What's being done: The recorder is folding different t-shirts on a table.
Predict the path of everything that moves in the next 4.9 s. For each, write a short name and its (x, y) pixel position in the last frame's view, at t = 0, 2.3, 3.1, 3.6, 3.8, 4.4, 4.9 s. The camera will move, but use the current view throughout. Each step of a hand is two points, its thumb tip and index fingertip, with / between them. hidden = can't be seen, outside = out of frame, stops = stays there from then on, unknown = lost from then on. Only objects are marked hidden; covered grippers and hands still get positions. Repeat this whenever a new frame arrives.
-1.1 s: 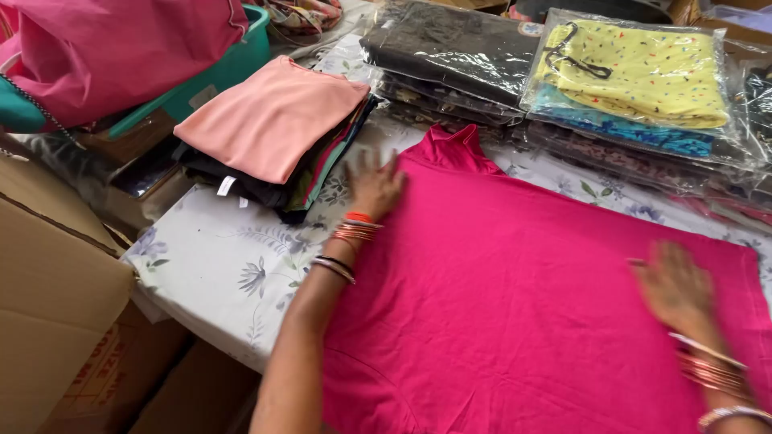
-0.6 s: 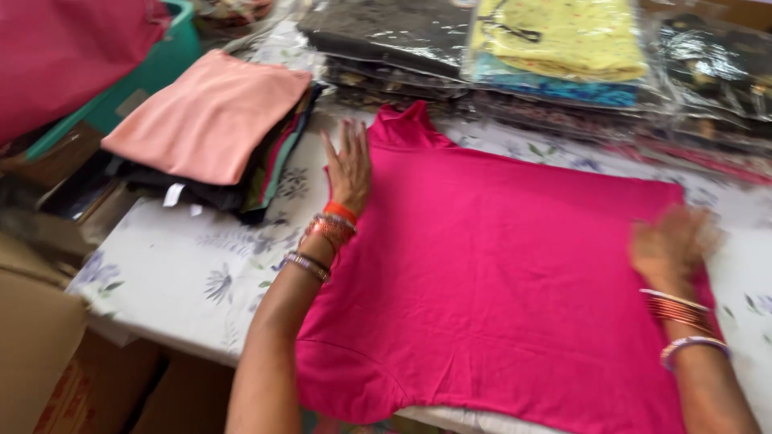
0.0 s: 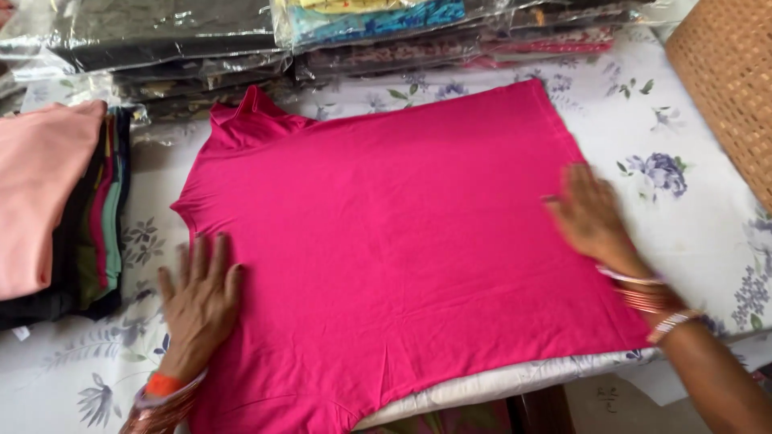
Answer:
magenta t-shirt: (398, 247) (388, 248) (432, 224) stops
left hand: (243, 268)/(223, 233) (179, 354)/(155, 327) (316, 361)/(261, 307) (307, 352)/(254, 292) (400, 336)/(372, 267) (247, 330)/(230, 305) (425, 302)/(408, 243)
right hand: (547, 201)/(570, 168) (570, 220)/(568, 221) (514, 315)/(522, 262) (583, 290)/(616, 245) (467, 320)/(466, 259) (619, 262)/(645, 220) (431, 298)/(423, 245)

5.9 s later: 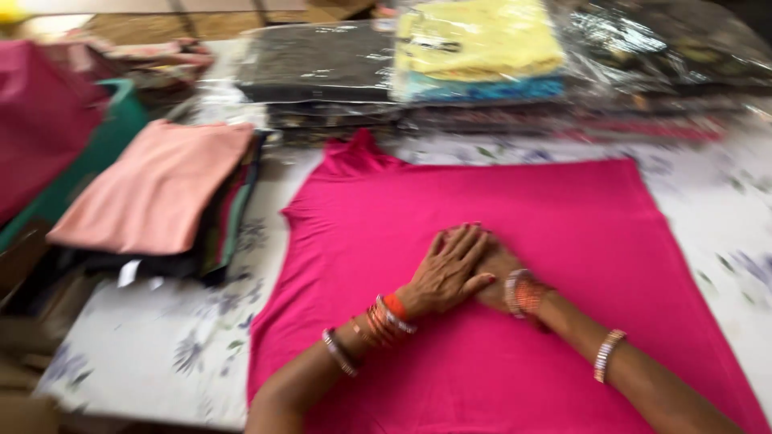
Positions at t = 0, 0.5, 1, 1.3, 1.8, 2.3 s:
left hand: (484, 276)/(477, 228) (330, 186)/(307, 167) (458, 228)/(447, 190) (346, 180)/(335, 153) (342, 179)/(325, 149) (390, 283)/(395, 250)
right hand: (465, 275)/(458, 241) (615, 195)/(644, 173) (454, 235)/(454, 197) (572, 164)/(598, 143) (589, 179)/(627, 154) (448, 265)/(458, 227)

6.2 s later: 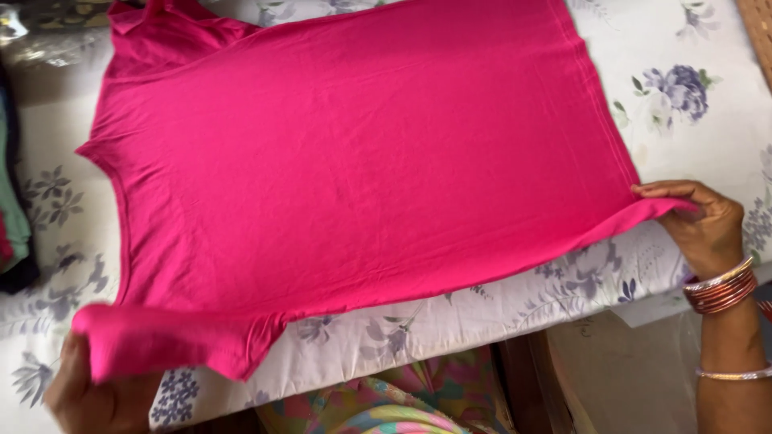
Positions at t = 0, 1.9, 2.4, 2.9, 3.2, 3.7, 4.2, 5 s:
magenta t-shirt: (362, 169) (319, 144) (322, 148) (364, 143) (358, 146) (354, 149) (367, 152) (367, 152)
left hand: (71, 353)/(95, 334) (124, 324)/(93, 316) (73, 308)/(71, 298) (92, 357)/(100, 325) (112, 346)/(114, 316) (250, 285)/(238, 234) (330, 274)/(317, 209) (140, 317)/(109, 273)

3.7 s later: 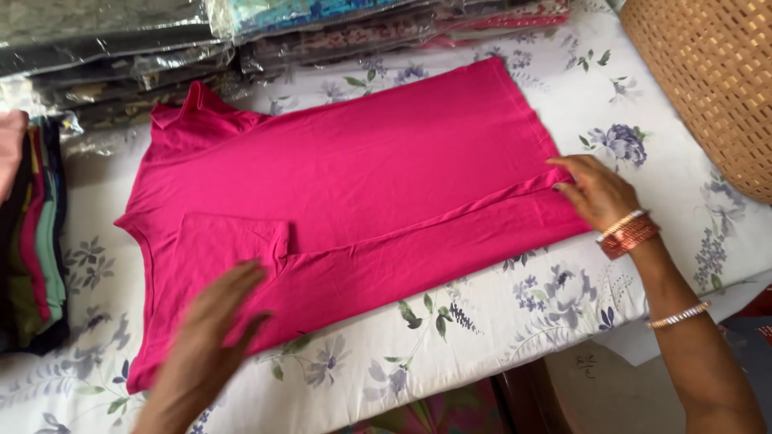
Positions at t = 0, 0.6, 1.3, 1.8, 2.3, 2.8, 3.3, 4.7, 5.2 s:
magenta t-shirt: (356, 205) (366, 207) (366, 207) (366, 207) (366, 207) (366, 207) (365, 194) (370, 220) (380, 228)
left hand: (265, 321)/(259, 276) (335, 311)/(324, 254) (166, 354)/(144, 314) (300, 296)/(281, 244) (175, 308)/(141, 274) (194, 203)/(168, 181) (222, 137)/(186, 103) (179, 215)/(166, 206) (181, 300)/(173, 286)
right hand: (560, 189)/(553, 162) (539, 178)/(527, 154) (547, 216)/(550, 180) (450, 262)/(438, 212) (527, 191)/(528, 160) (502, 166)/(498, 125) (480, 85)/(454, 62) (511, 127)/(502, 115) (527, 147)/(519, 127)

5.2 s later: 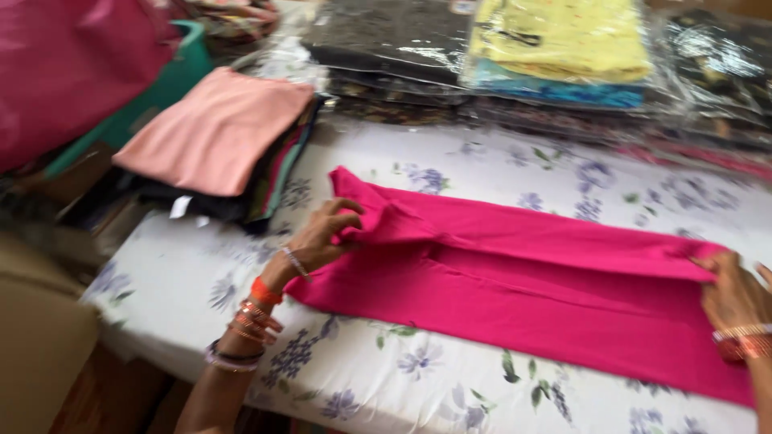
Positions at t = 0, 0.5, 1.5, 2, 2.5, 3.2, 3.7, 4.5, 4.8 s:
magenta t-shirt: (525, 277) (515, 272) (506, 269) (510, 268) (499, 268) (524, 272) (523, 271) (520, 276) (522, 279)
left hand: (356, 247)/(357, 234) (340, 164)/(326, 159) (345, 176)/(346, 157) (346, 168)/(343, 149) (384, 189)/(385, 167) (350, 175)/(344, 170) (372, 165)/(374, 171) (357, 152)/(372, 170) (372, 165)/(373, 182)
right hand: (718, 282)/(718, 258) (698, 265)/(695, 265) (764, 306)/(727, 264) outside/(749, 255) (654, 245)/(681, 223) (698, 251)/(713, 241) (498, 230)/(493, 208) (436, 267)/(436, 260) (442, 259)/(440, 252)

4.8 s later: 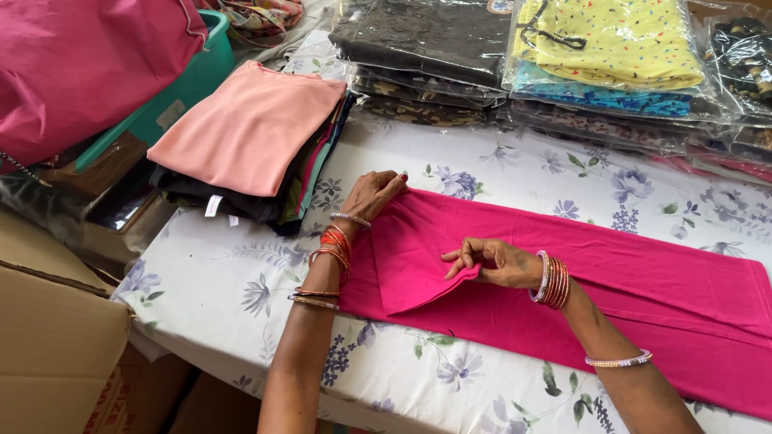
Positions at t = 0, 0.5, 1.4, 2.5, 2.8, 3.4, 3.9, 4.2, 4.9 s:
magenta t-shirt: (555, 299) (553, 288) (551, 286) (560, 286) (562, 285) (561, 290) (541, 275) stops
left hand: (404, 175)/(401, 192) (401, 170)/(401, 187) (397, 165)/(404, 188) (417, 175)/(406, 183) (410, 235)/(405, 219) (401, 206)/(392, 193) (450, 214)/(441, 186) (451, 211)/(447, 174) (430, 202)/(426, 177)
right hand: (475, 276)/(474, 269) (412, 327)/(406, 287) (400, 274)/(403, 274) (461, 262)/(462, 231) (469, 250)/(462, 223) (468, 236)/(474, 212) (443, 262)/(447, 228) (512, 234)/(526, 200) (730, 252)/outside

